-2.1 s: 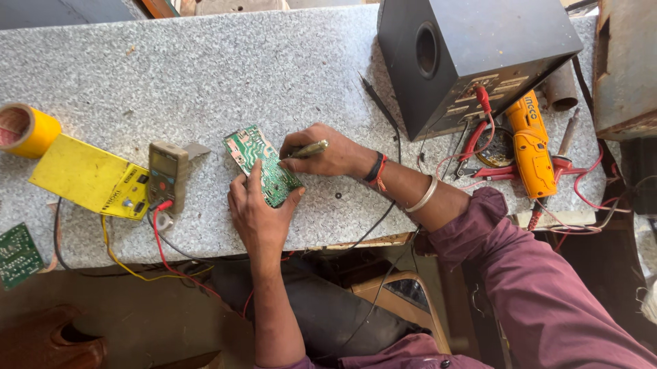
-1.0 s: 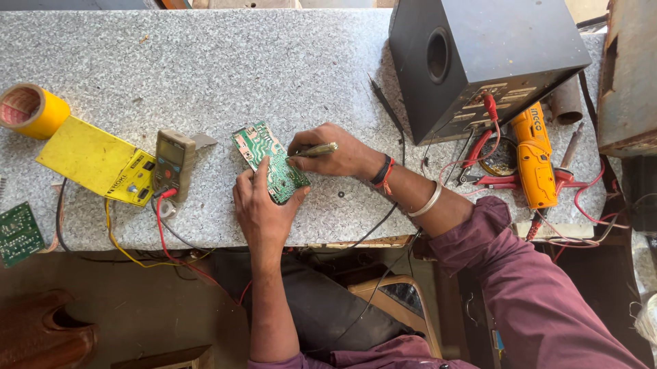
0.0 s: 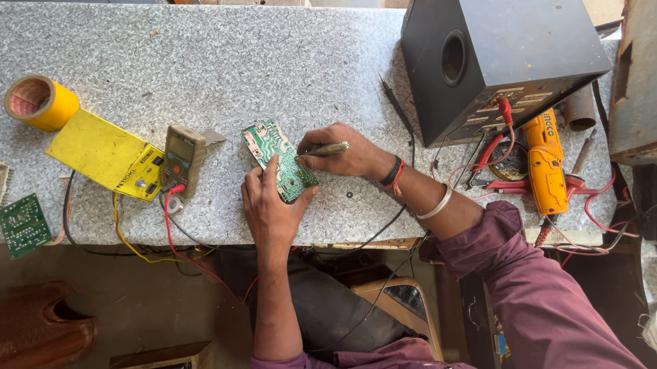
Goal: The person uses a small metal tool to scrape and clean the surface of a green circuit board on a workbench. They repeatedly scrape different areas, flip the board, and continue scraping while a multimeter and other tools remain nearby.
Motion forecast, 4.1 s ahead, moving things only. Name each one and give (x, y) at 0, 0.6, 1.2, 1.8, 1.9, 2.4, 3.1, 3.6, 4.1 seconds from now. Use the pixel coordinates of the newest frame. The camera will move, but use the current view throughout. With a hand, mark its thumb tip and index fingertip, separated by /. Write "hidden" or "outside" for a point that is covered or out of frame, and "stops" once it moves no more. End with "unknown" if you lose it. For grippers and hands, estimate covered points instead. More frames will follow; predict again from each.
green circuit board with copper patches: (279, 161) (280, 160) (296, 151) (295, 150) (295, 150) (288, 146) stops
small screwdriver with translucent yellowish handle: (324, 150) (327, 147) (347, 110) (342, 125) (341, 128) stops
left hand: (319, 191)/(275, 155) (321, 190)/(276, 155) (327, 189)/(286, 152) (329, 189)/(286, 151) (330, 187)/(286, 151) (328, 183)/(279, 149) stops
right hand: (301, 163)/(300, 153) (305, 161)/(301, 151) (325, 100)/(314, 123) (312, 141)/(319, 150) (311, 145)/(314, 152) (311, 142)/(309, 148) stops

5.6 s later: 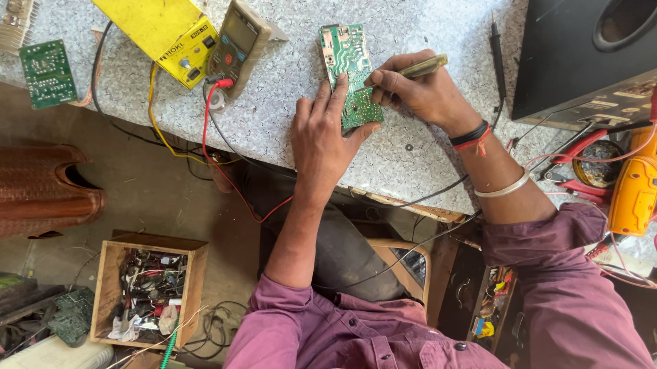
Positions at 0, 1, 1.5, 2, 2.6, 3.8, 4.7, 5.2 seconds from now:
green circuit board with copper patches: (351, 77) (348, 83) (340, 86) (339, 87) stops
small screwdriver with translucent yellowish handle: (411, 72) (412, 81) (402, 100) (400, 100) (399, 100) (400, 98) (398, 102) (396, 107)
left hand: (380, 130)/(341, 76) (382, 135)/(340, 82) (378, 131)/(330, 77) (378, 131)/(326, 73) stops
right hand: (378, 76)/(371, 83) (378, 91)/(371, 83) (374, 111)/(366, 105) (373, 107)/(365, 104) (372, 108)/(364, 104) (375, 107)/(366, 104) (368, 113)/(364, 107) (369, 117)/(363, 112)

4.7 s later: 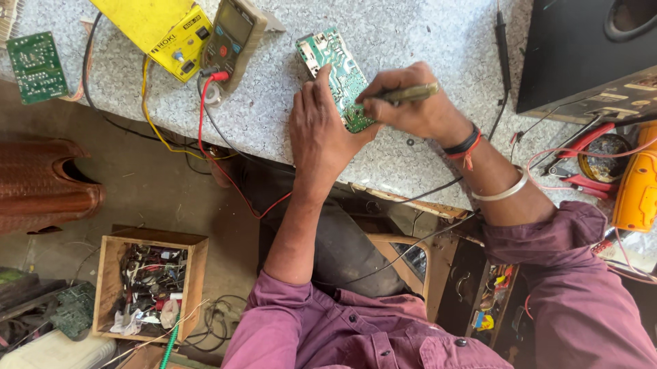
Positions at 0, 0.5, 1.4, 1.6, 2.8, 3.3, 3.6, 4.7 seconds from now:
green circuit board with copper patches: (337, 80) (334, 81) (330, 82) (312, 85) (323, 90) (339, 80) stops
small screwdriver with translucent yellowish handle: (399, 95) (397, 100) (390, 100) (367, 102) (376, 93) (400, 75) (402, 74) (398, 90)
left hand: (378, 121)/(326, 64) (380, 121)/(325, 64) (368, 125)/(321, 68) (356, 133)/(309, 79) (364, 133)/(315, 80) (376, 128)/(332, 69) stops
right hand: (369, 107)/(364, 100) (369, 111)/(363, 105) (361, 114)/(355, 107) (341, 119)/(337, 111) (350, 106)/(342, 102) (365, 81)/(363, 96) (366, 78)/(365, 92) (360, 96)/(363, 98)

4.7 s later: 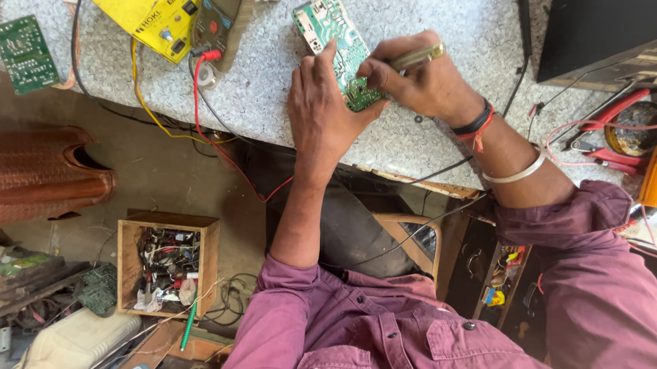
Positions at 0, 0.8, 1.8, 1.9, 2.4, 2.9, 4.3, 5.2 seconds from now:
green circuit board with copper patches: (340, 53) (339, 53) (338, 53) (338, 53) (337, 53) (332, 57) (335, 40) (360, 26)
small screwdriver with translucent yellowish handle: (406, 62) (404, 63) (406, 70) (405, 78) (403, 80) (393, 84) (386, 65) (438, 10)
left hand: (384, 102)/(332, 41) (383, 103)/(330, 42) (383, 90)/(331, 41) (382, 90)/(331, 41) (380, 95)/(330, 41) (374, 99)/(328, 47) (362, 96)/(308, 31) (358, 98)/(326, 27)
right hand: (364, 71)/(368, 72) (367, 75)/(368, 71) (376, 85)/(366, 77) (374, 94)/(365, 84) (374, 92)/(363, 86) (366, 99)/(358, 88) (355, 59)/(352, 35) outside

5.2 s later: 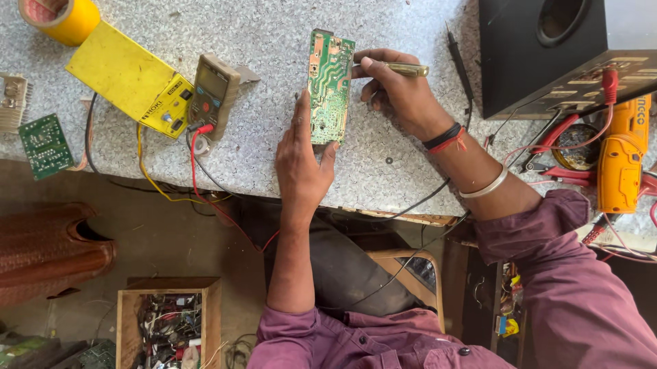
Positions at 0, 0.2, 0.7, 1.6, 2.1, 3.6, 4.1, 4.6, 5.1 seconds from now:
small screwdriver with translucent yellowish handle: (393, 68) (394, 70) (378, 72) (393, 67) (367, 96) (361, 100) (356, 111) (340, 102) (331, 128)
left hand: (337, 146)/(300, 92) (336, 146)/(295, 92) (328, 140)/(277, 94) (326, 143)/(287, 97) (328, 142)/(288, 97) (326, 141)/(288, 97) (324, 139)/(302, 105) (316, 133)/(309, 126) (316, 132)/(309, 127)
right hand: (367, 61)/(355, 59) (367, 64)/(354, 60) (357, 81)/(346, 61) (382, 48)/(356, 61) (345, 113)/(342, 101) (335, 112)/(335, 101) (334, 130)/(335, 114) (339, 105)/(344, 55) (322, 141)/(312, 114)

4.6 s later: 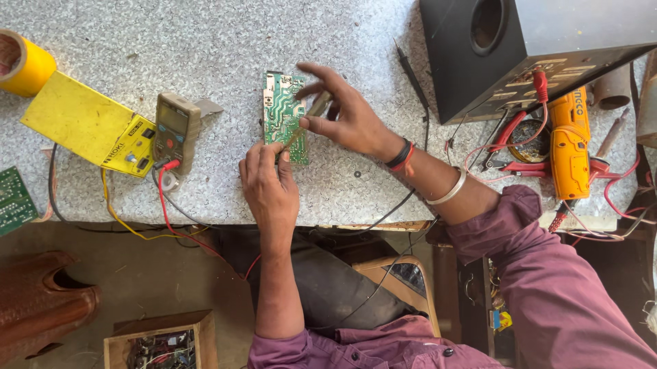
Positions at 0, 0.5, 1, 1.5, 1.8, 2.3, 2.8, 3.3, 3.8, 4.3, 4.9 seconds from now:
small screwdriver with translucent yellowish handle: (307, 120) (302, 146) (305, 139) (330, 106) (334, 118) (335, 121) (334, 122) (332, 127) hidden hidden hidden
left hand: (287, 153)/(280, 147) (287, 152)/(280, 148) (288, 149)/(285, 143) (308, 152)/(292, 146) (312, 151)/(282, 133) (312, 151)/(265, 120) (314, 152)/(265, 121) (314, 153)/(260, 120) stops
right hand: (306, 124)/(306, 76) (294, 160)/(282, 135) (303, 150)/(297, 140) (317, 111)/(311, 101) (316, 122)/(307, 114) (315, 122)/(304, 118) (313, 124)/(301, 119) (313, 129)/(300, 127) stops

